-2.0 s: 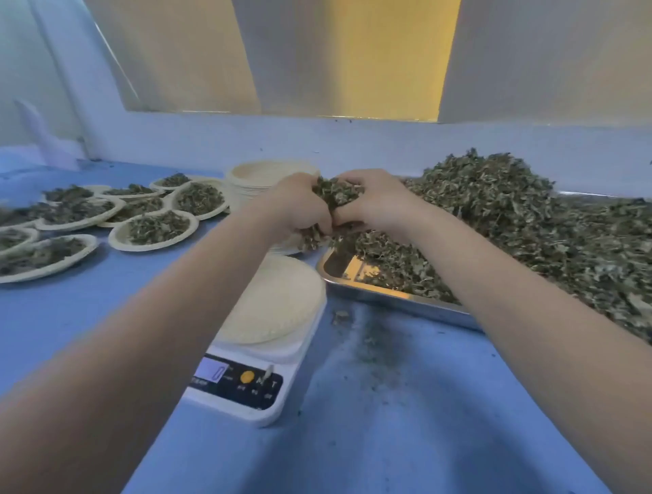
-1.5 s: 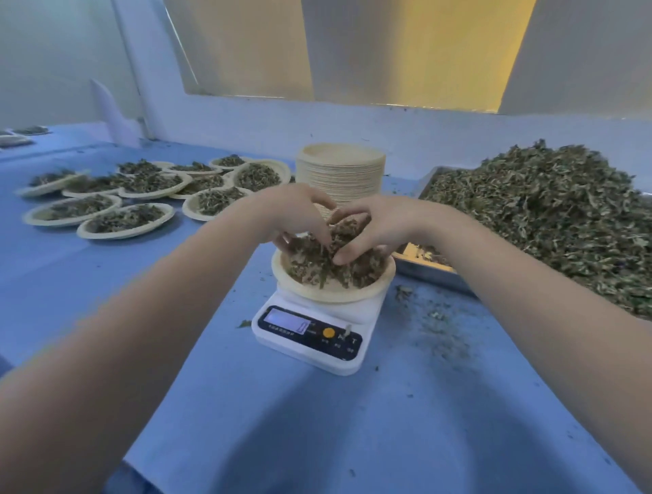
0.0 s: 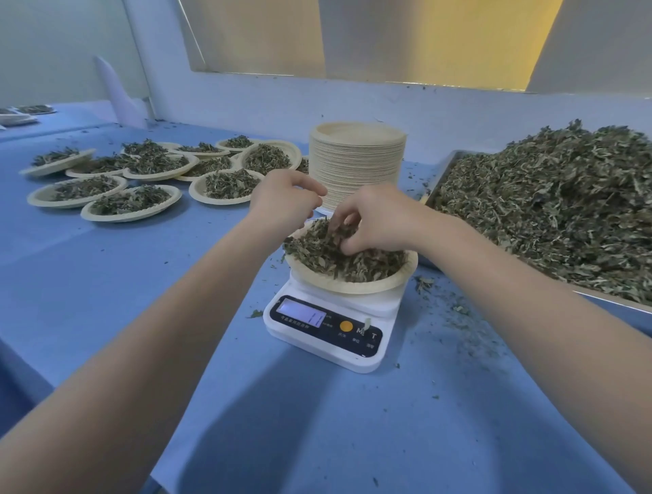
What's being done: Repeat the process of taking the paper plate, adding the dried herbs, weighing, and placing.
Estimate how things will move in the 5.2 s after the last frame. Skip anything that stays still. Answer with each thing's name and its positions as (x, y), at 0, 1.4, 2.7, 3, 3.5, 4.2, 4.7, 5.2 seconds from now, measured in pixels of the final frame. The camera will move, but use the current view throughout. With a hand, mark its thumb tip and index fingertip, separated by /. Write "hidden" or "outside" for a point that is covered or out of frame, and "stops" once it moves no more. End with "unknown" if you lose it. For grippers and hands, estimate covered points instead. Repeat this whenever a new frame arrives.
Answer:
paper plate: (350, 259) (350, 259) (350, 259) (350, 259) (350, 259) (346, 254) (299, 235) (218, 247)
handful of dried herbs: (344, 255) (344, 255) (344, 255) (344, 255) (344, 255) (345, 249) (302, 232) (224, 244)
pinch of dried herbs: (341, 234) (484, 195) hidden hidden hidden hidden hidden hidden
left hand: (314, 197)/(327, 192) (455, 158)/(474, 152) (341, 187)/(351, 202) (339, 186)/(349, 195) (303, 194)/(322, 196) (317, 212)/(313, 223) (269, 188)/(261, 200) (194, 222)/(180, 222)
right hand: (337, 248)/(324, 230) (477, 195)/(474, 183) (343, 205)/(350, 194) (346, 203)/(348, 198) (348, 214)/(348, 211) (375, 297)/(363, 205) (313, 276)/(307, 185) (228, 274)/(231, 202)

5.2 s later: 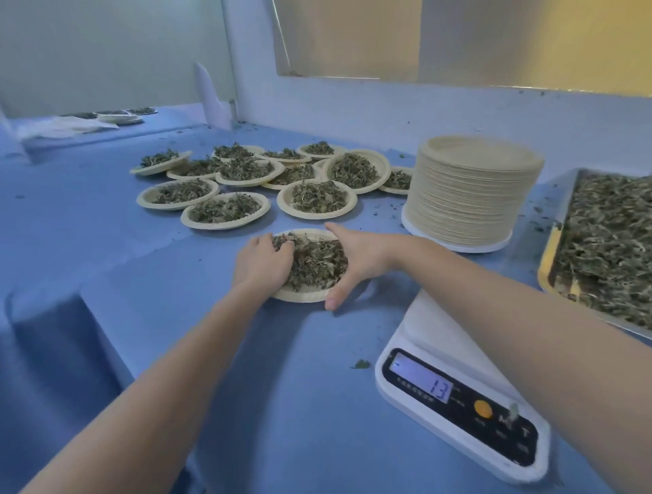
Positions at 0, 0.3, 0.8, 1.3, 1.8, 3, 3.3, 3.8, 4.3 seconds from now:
paper plate: (306, 266) (305, 245) (316, 215) (320, 205) (311, 207) stops
paper plate: (480, 155) (480, 155) (480, 155) (480, 155) (473, 146) (514, 161) (478, 274) (470, 303) (471, 309)
paper plate of dried herbs: (317, 199) (317, 199) (326, 174) stops
handful of dried herbs: (311, 262) (308, 242) (320, 213) (326, 204) (311, 204) stops
left hand: (286, 239)/(271, 236) (286, 221)/(275, 227) (291, 194)/(282, 201) (302, 190)/(294, 183) (450, 142)/(430, 137) (439, 162)/(422, 153) (420, 281)/(398, 253) (420, 265)/(370, 232) (422, 263)/(400, 236)
right hand: (323, 304)/(325, 220) (318, 270)/(321, 202) (334, 232)/(339, 186) (354, 214)/(359, 188) (473, 141)/(465, 121) (574, 161)/(606, 174) (534, 283)/(544, 300) (519, 285)/(536, 263) (482, 296)/(495, 248)

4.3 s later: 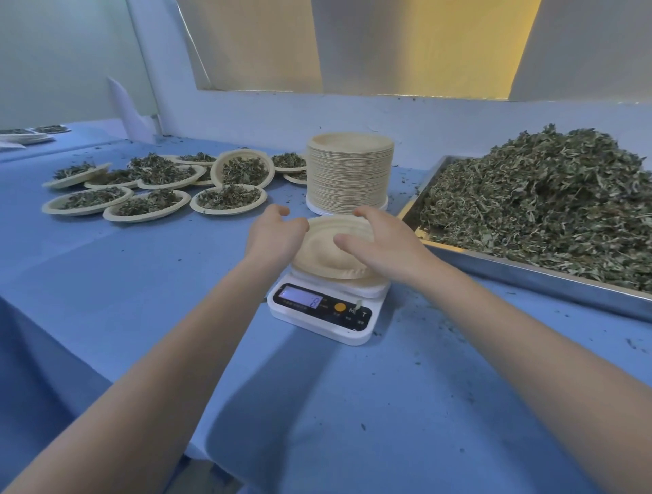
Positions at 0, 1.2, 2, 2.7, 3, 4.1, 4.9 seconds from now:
handful of dried herbs: hidden (471, 213) (467, 243) (463, 239) (430, 190) (341, 248) (341, 248)
left hand: (300, 221)/(288, 206) (480, 218)/(471, 211) (466, 222)/(457, 214) (467, 217)/(467, 224) (428, 165)/(426, 173) (341, 205)/(353, 186) (482, 219)/(499, 218)
right hand: (335, 233)/(349, 203) (466, 246)/(476, 212) (450, 258)/(447, 223) (464, 242)/(461, 232) (427, 195)/(424, 187) (341, 200)/(340, 195) (473, 243)/(486, 239)

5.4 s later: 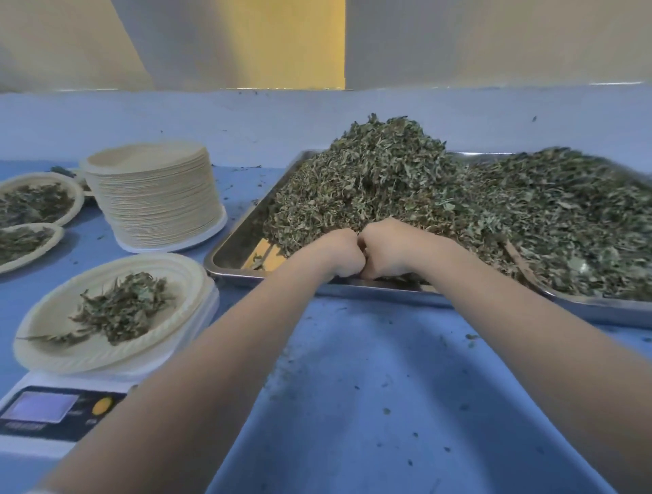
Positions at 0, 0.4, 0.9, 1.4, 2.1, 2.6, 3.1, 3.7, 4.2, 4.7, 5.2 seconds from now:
paper plate: (112, 311) (112, 311) (112, 311) (112, 311) (112, 311) (115, 310) outside outside outside outside outside
handful of dried herbs: (120, 307) (120, 307) (120, 307) (120, 307) (120, 307) (120, 312) (6, 316) outside outside outside outside
handful of dried herbs: (362, 255) (323, 225) (159, 220) (134, 286) (134, 286) (135, 286) (25, 288) outside outside outside outside
left hand: (349, 262)/(348, 264) (309, 221)/(316, 215) (127, 209)/(140, 208) (59, 242)/(82, 241) (30, 247)/(46, 237) (84, 258)/(97, 273) outside outside outside outside (91, 164)/(79, 160)
right hand: (351, 275)/(361, 267) (318, 231)/(309, 204) (150, 215)/(132, 186) (99, 238)/(115, 240) (101, 242)/(112, 235) (154, 362)/(155, 244) (52, 355)/(49, 243) outside outside outside (101, 174)/(97, 169)

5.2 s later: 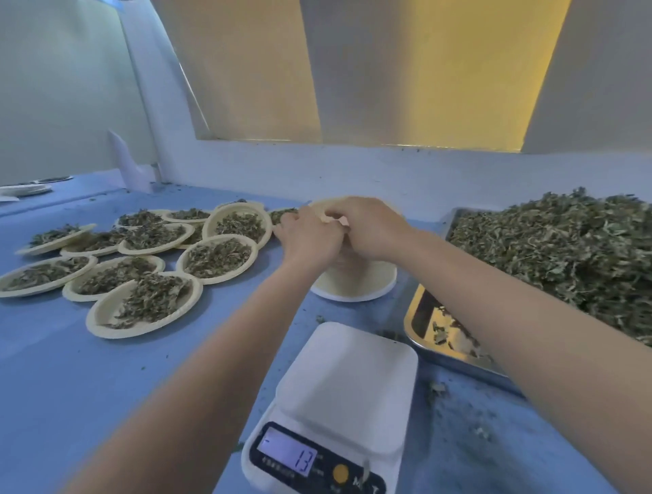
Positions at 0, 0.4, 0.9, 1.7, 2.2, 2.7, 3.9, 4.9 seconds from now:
paper plate: (357, 214) (350, 212) (342, 202) (342, 358) (345, 364) stops
handful of dried herbs: hidden hidden hidden hidden hidden hidden (514, 317) (336, 362)
left hand: (326, 222)/(310, 214) (330, 215)/(302, 213) (327, 194)/(295, 194) (296, 338)/(264, 318) (279, 327)/(257, 310) (355, 299)/(339, 272) (505, 287)/(500, 292) (331, 299)/(336, 306)
right hand: (333, 231)/(326, 225) (346, 215)/(355, 236) (339, 197)/(343, 210) (341, 401)/(340, 390) (325, 371)/(319, 361) (366, 368)/(357, 354) (506, 324)/(500, 286) (321, 379)/(327, 316)

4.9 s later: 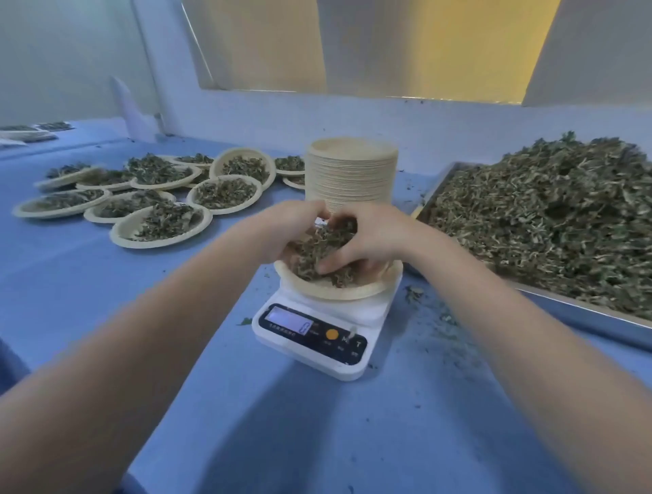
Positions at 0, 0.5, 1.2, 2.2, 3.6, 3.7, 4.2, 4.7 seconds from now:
clump of dried herbs: hidden hidden (346, 229) (365, 190) hidden hidden hidden hidden
sprig of dried herbs: hidden hidden hidden hidden (337, 241) (335, 235) (345, 210) (345, 209)
left hand: (326, 209)/(331, 221) (311, 178)/(324, 180) (283, 205)/(295, 195) (335, 189)/(344, 175) (306, 205)/(318, 197) stops
right hand: (315, 269)/(322, 226) (334, 193)/(338, 201) (322, 235)/(326, 221) (358, 176)/(354, 171) (330, 248)/(334, 242) (338, 241)/(345, 241) (345, 207)/(352, 205) (346, 206)/(354, 203)

